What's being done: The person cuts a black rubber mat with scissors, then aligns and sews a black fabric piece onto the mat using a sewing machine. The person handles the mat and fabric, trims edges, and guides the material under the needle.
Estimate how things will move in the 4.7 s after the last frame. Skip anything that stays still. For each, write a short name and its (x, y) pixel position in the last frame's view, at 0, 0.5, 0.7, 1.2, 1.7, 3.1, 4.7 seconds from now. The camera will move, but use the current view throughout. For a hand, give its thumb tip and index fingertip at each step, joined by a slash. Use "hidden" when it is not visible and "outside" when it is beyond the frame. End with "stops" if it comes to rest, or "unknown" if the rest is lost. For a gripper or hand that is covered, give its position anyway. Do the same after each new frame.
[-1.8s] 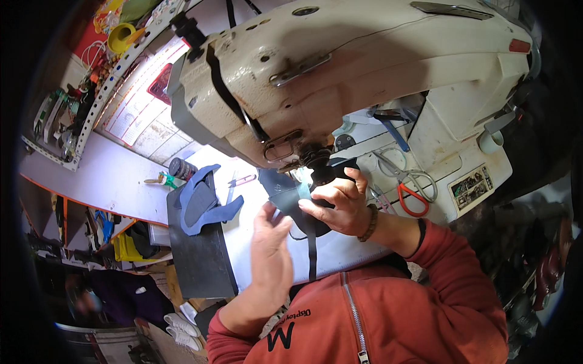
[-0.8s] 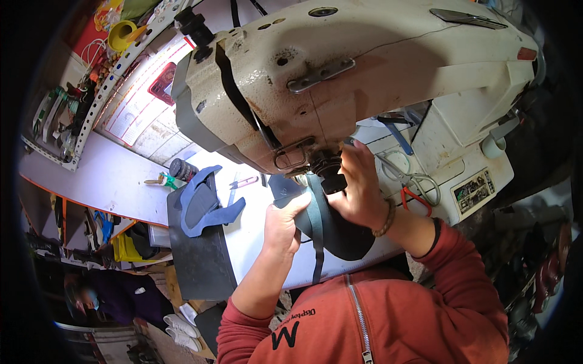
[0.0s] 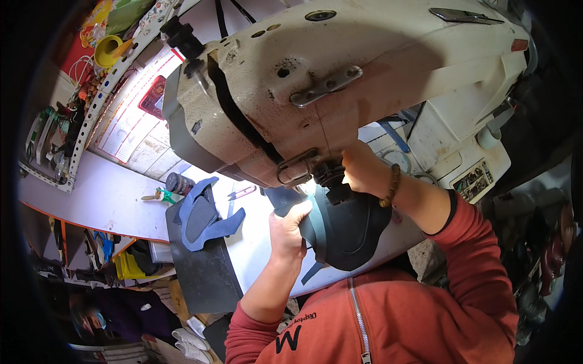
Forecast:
sewing machine handwheel: (532, 57) (532, 57) (532, 57) (532, 57) (532, 57) (532, 57) (531, 39)
left hand: (306, 206)/(305, 195) (305, 203)/(304, 193) (306, 201)/(304, 191) (302, 198)/(302, 190) (300, 194)/(300, 185) (305, 197)/(301, 181) (305, 201)/(304, 192)
right hand: (326, 168)/(322, 153) (325, 162)/(329, 156) (324, 160)/(327, 154) (326, 155)/(327, 151) (326, 154)/(325, 151) (326, 150)/(328, 151) (510, 6)/(507, 6)

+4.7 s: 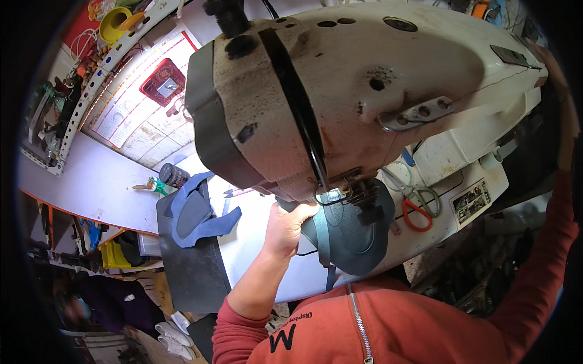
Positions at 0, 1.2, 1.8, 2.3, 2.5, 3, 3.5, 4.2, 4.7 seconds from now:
black rubber shoe-shaped piece: (349, 232) (349, 229) (340, 231) (334, 236) (326, 235) (324, 232) (326, 229) (332, 229) (280, 237)
black fabric strip: (322, 237) (322, 237) (309, 231) hidden hidden hidden hidden hidden hidden
sewing machine handwheel: (544, 69) (545, 82) (547, 91) stops
left hand: (311, 209)/(311, 199) (309, 209)/(311, 194) (304, 203)/(309, 191) (313, 223)/(289, 188) (307, 223)/(300, 199) (294, 220)/(294, 204) (294, 218)/(295, 208) (311, 227)/(313, 220) (345, 224)/(345, 204)
right hand: (530, 37)/(526, 35) (547, 63)/(544, 59) (489, 162)/(495, 140) (344, 203)/(341, 174) (346, 208)/(343, 182) (346, 218)/(342, 193) (345, 207)/(350, 200) (345, 172)/(346, 159) (342, 182)/(350, 181)

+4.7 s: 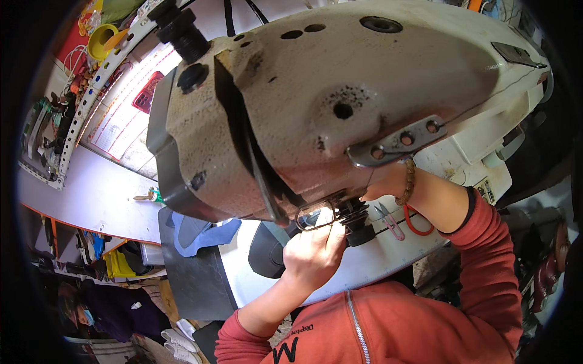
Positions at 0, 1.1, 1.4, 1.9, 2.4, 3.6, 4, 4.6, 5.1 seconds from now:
black rubber shoe-shaped piece: (278, 248) (322, 244) (318, 247) (308, 249) (306, 253) (355, 232) (350, 235) stops
sewing machine handwheel: (549, 85) (549, 85) (549, 85) (549, 85) (549, 85) (549, 85) (543, 70) (542, 80) (544, 78)
left hand: (343, 233)/(342, 214) (307, 246)/(311, 233) (289, 237)/(293, 228) (266, 161)/(270, 151) (290, 188)/(296, 178) (307, 217)/(309, 206) (310, 219)/(311, 211) stops
right hand: (340, 189)/(348, 187) (326, 176)/(331, 173) (328, 179)/(333, 176) (333, 206)/(346, 196) (337, 208)/(337, 202) (490, 173)/(493, 153) unknown

